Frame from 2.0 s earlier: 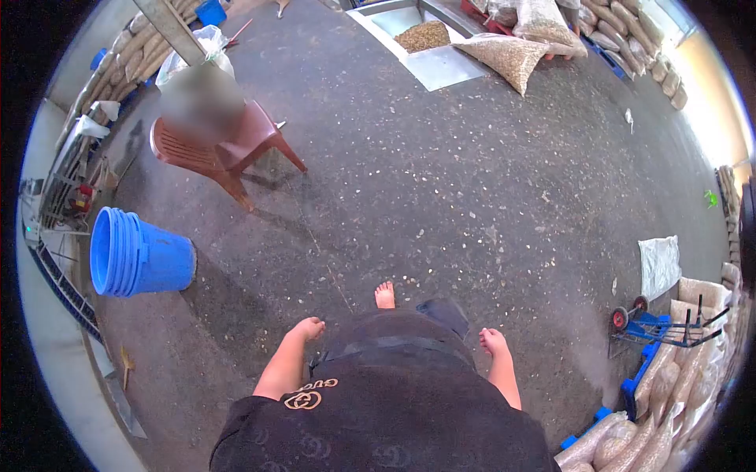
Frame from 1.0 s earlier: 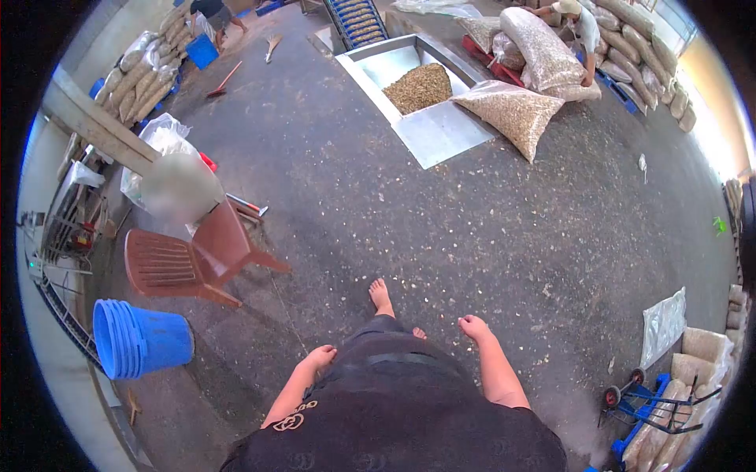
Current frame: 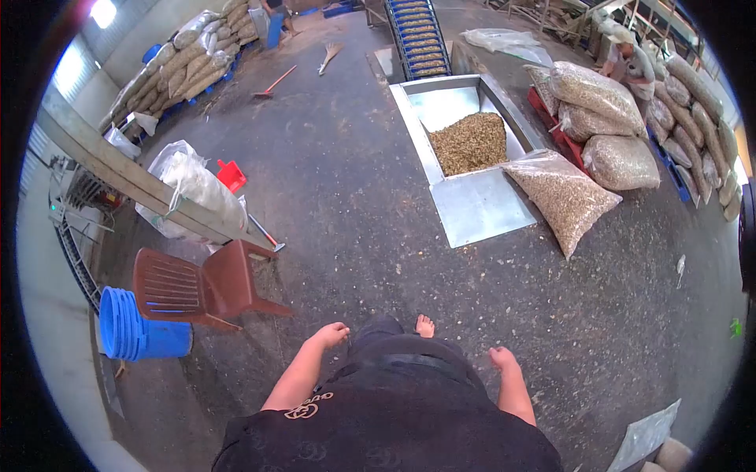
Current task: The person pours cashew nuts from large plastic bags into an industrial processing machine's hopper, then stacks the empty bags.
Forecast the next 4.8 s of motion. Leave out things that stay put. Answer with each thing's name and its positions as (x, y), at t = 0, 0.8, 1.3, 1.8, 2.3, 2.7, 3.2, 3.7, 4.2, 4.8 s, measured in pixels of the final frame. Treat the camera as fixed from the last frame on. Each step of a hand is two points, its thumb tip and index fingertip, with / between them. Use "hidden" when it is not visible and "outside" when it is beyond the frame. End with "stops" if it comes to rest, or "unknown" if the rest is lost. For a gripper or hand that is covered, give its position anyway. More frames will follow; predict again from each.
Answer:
left hand: (349, 330)/(348, 333) (365, 348)/(364, 352) (338, 340)/(341, 345) (316, 357)/(326, 361) (349, 394)/(358, 395) (330, 394)/(335, 361) (363, 387)/(362, 366) (366, 344)/(358, 341) (362, 362)/(359, 345) (365, 357)/(356, 345)
right hand: (489, 349)/(492, 356) (473, 318)/(479, 319) (485, 326)/(485, 330) (493, 319)/(493, 324) (495, 312)/(495, 318) (499, 310)/(498, 316) (490, 290)/(486, 296) (367, 356)/(360, 334) (366, 348)/(366, 340) (371, 346)/(360, 338)

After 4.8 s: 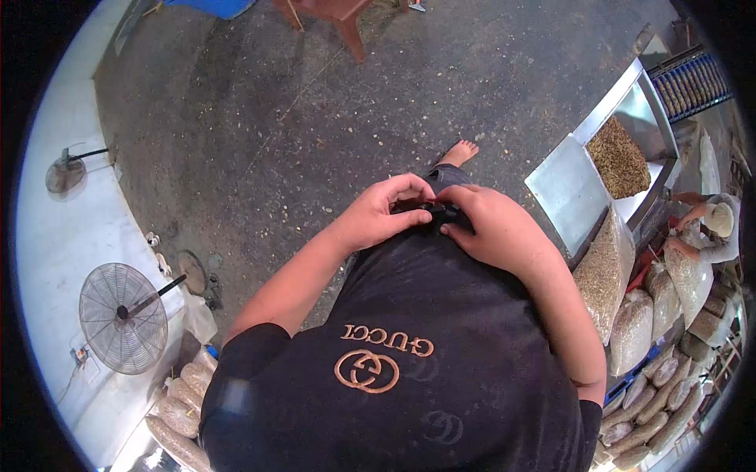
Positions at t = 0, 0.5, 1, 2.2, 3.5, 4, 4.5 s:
left hand: (428, 222)/(434, 198) (420, 217)/(425, 196) (410, 231)/(420, 207) (405, 205)/(418, 195) (389, 83)/(388, 89) (385, 23)/(387, 27) outside
right hand: (452, 228)/(452, 204) (449, 218)/(447, 199) (429, 225)/(437, 208) (501, 220)/(495, 210) (541, 186)/(534, 196) (576, 116)/(572, 120) (651, 76)/(640, 72)

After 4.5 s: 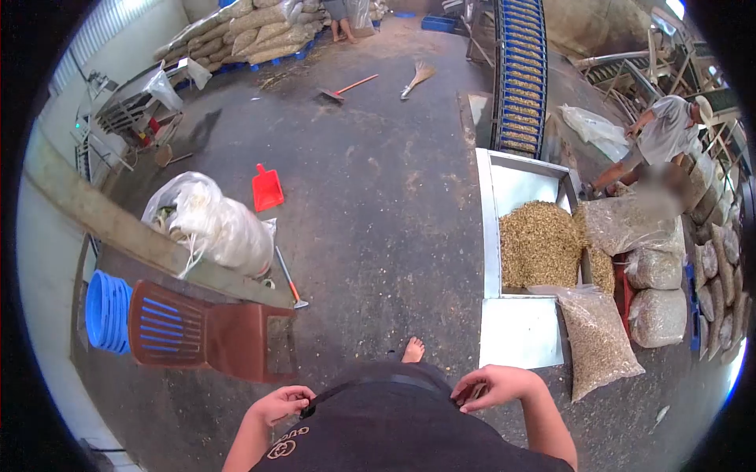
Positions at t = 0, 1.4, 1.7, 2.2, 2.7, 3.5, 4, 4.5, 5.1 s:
left hand: (310, 402)/(315, 402) (354, 286)/(349, 289) (340, 275)/(331, 272) (363, 290)/(361, 294) (339, 259)/(337, 255) (320, 263)/(323, 265) (312, 255)/(320, 254) (340, 243)/(341, 261) (353, 257)/(346, 273)
right hand: (465, 405)/(459, 393) (389, 388)/(390, 397) (400, 382)/(402, 384) (409, 398)/(410, 401) (399, 353)/(403, 355) (390, 340)/(394, 341) (391, 336)/(394, 334) (386, 341)/(393, 336) (399, 363)/(401, 367)

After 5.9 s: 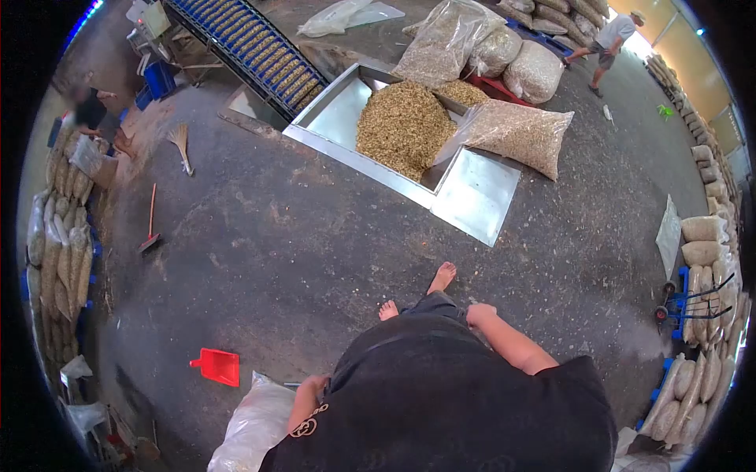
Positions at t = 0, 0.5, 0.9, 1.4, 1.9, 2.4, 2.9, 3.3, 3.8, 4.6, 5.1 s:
left hand: (329, 380)/(322, 376) (357, 328)/(356, 331) (341, 362)/(334, 367) (347, 343)/(349, 345) (333, 360)/(325, 363) (357, 341)/(351, 343) (344, 341)/(341, 341) (356, 323)/(351, 322) (373, 325)/(365, 321) (391, 349)/(383, 342) (386, 352)/(383, 345)
right hand: (471, 324)/(474, 318) (447, 303)/(451, 303) (475, 317)/(484, 318) (471, 316)/(465, 315) (468, 323)/(467, 323) (460, 314)/(459, 311) (455, 341)/(454, 341) (468, 324)/(469, 322) (476, 352)/(474, 349) (474, 400)/(473, 394) (467, 397)/(466, 395)

